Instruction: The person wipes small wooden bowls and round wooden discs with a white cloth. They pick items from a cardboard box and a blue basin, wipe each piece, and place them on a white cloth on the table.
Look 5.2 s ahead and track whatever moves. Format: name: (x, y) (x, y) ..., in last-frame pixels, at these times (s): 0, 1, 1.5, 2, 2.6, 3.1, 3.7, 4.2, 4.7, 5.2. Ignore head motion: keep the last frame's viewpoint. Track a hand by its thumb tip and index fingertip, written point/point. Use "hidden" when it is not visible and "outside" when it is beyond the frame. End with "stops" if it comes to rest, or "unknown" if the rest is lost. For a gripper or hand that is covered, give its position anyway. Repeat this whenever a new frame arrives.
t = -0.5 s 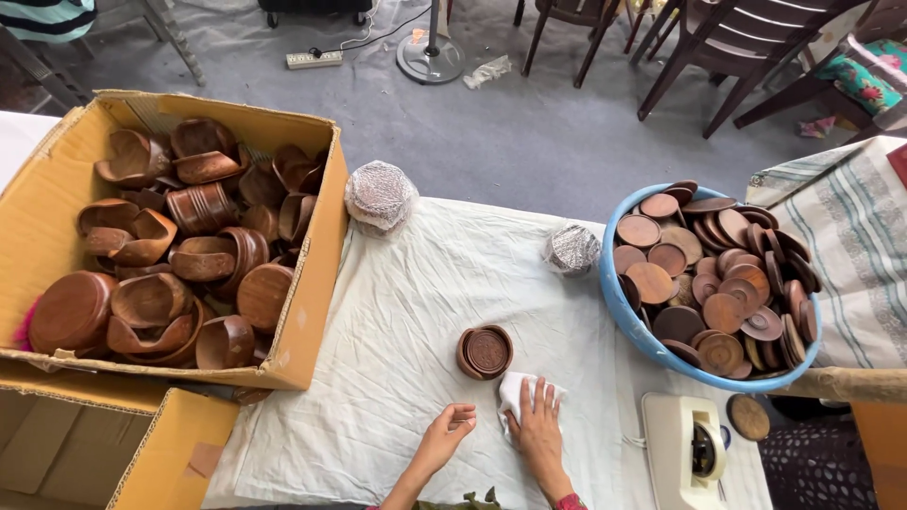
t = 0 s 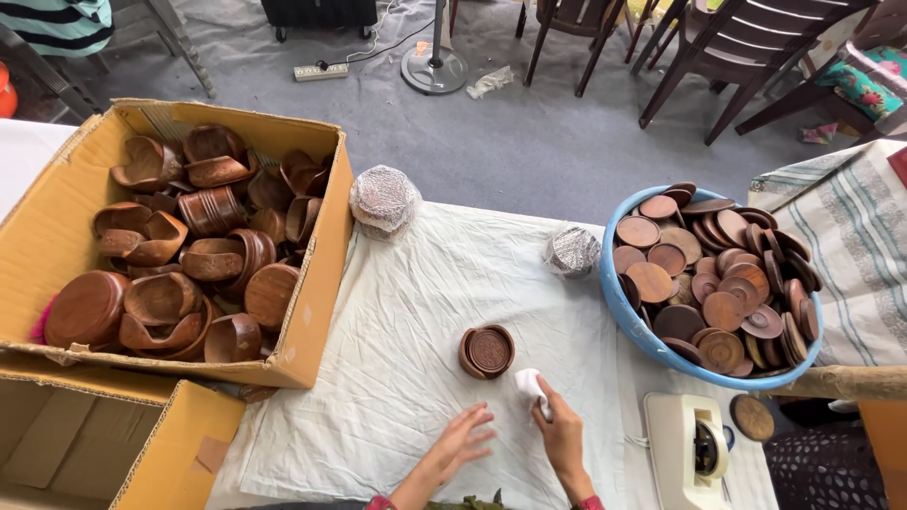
white wiping cloth: (530, 384) (536, 366) (520, 392) (483, 399) (513, 403) (500, 386) (486, 399) (513, 406) (570, 415) (558, 422)
round wooden disc: (544, 408) (514, 415) (498, 419) (508, 396) (491, 401) (478, 405) (472, 397) (487, 416) (490, 344) (494, 348)
left hand: (480, 409)/(488, 406) (507, 417)/(517, 367) (467, 370)/(490, 359) (453, 352)/(504, 344) (503, 379)/(509, 349) (464, 365)/(488, 359) (452, 360)/(444, 335) (482, 375)/(486, 359) (497, 364)/(503, 340) (494, 375)/(490, 315)
right hand: (529, 409)/(536, 377) (540, 387)/(526, 368) (513, 387)/(515, 380) (476, 424)/(481, 386) (512, 385)/(500, 384) (499, 389)/(501, 381) (489, 415)/(471, 411) (504, 409)/(499, 402) (571, 401)/(576, 397) (560, 407)/(562, 403)

